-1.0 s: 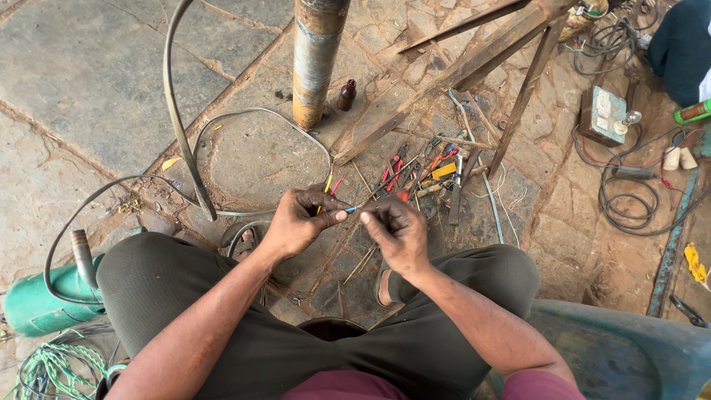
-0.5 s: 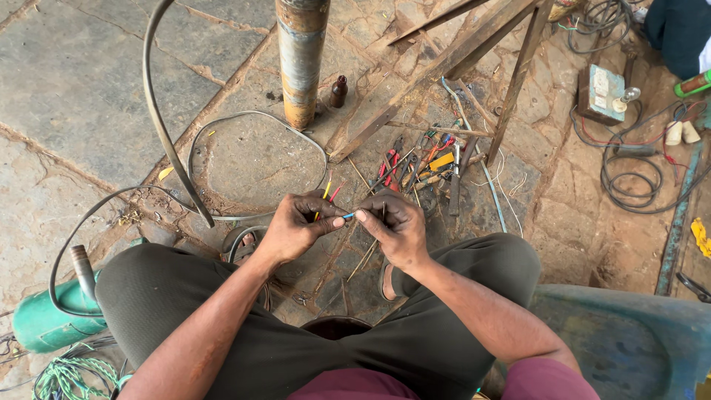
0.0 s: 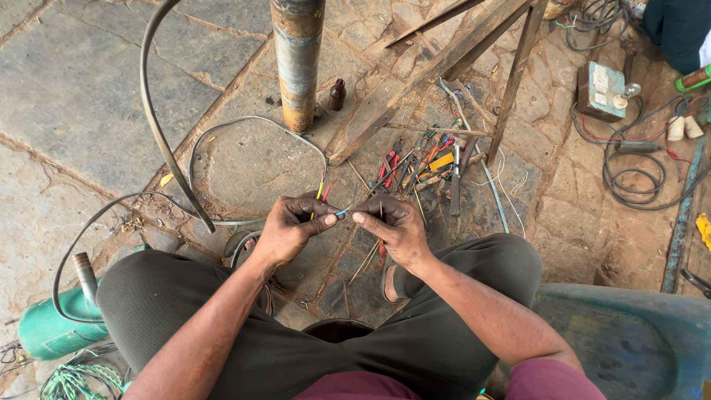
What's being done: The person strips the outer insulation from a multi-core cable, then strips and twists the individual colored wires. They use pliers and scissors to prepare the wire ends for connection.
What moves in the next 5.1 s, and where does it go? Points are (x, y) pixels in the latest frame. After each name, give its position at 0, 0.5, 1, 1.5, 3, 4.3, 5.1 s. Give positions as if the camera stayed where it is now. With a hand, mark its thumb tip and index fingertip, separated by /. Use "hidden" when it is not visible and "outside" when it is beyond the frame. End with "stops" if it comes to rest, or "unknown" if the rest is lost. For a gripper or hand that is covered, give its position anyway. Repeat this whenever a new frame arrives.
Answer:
grey multi-core cable with yellow, red and blue wires: (321, 211) (327, 228) (338, 242) (328, 213) (320, 214) (326, 242) (324, 214)
red-handled scissors: (382, 242) (430, 193) (427, 211) hidden hidden (421, 205) (426, 210)
left hand: (336, 222)/(335, 220) (334, 249)/(339, 245) (343, 266)/(347, 262) (344, 220)/(343, 213) (332, 216)/(318, 231) (334, 264)/(328, 259) (339, 221)/(335, 215)
right hand: (358, 218)/(356, 216) (372, 236)/(360, 214) (378, 275)/(360, 264) (363, 219)/(364, 196) (395, 205)/(391, 192) (355, 267)/(352, 245) (373, 223)/(374, 211)

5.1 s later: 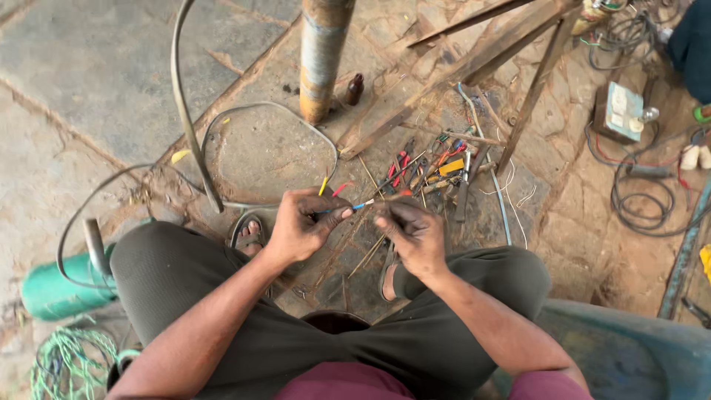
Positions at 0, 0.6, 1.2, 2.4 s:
grey multi-core cable with yellow, red and blue wires: (333, 204) (327, 208) (318, 204) (356, 262)
red-handled scissors: (437, 210) (441, 214) (430, 211) (451, 218)
left hand: (349, 212)/(345, 206) (342, 215)/(342, 206) (338, 215)/(334, 210) (354, 283)/(363, 284)
right hand: (381, 218)/(382, 206) (359, 228)/(368, 207) (355, 235)/(367, 208) (379, 282)/(372, 269)

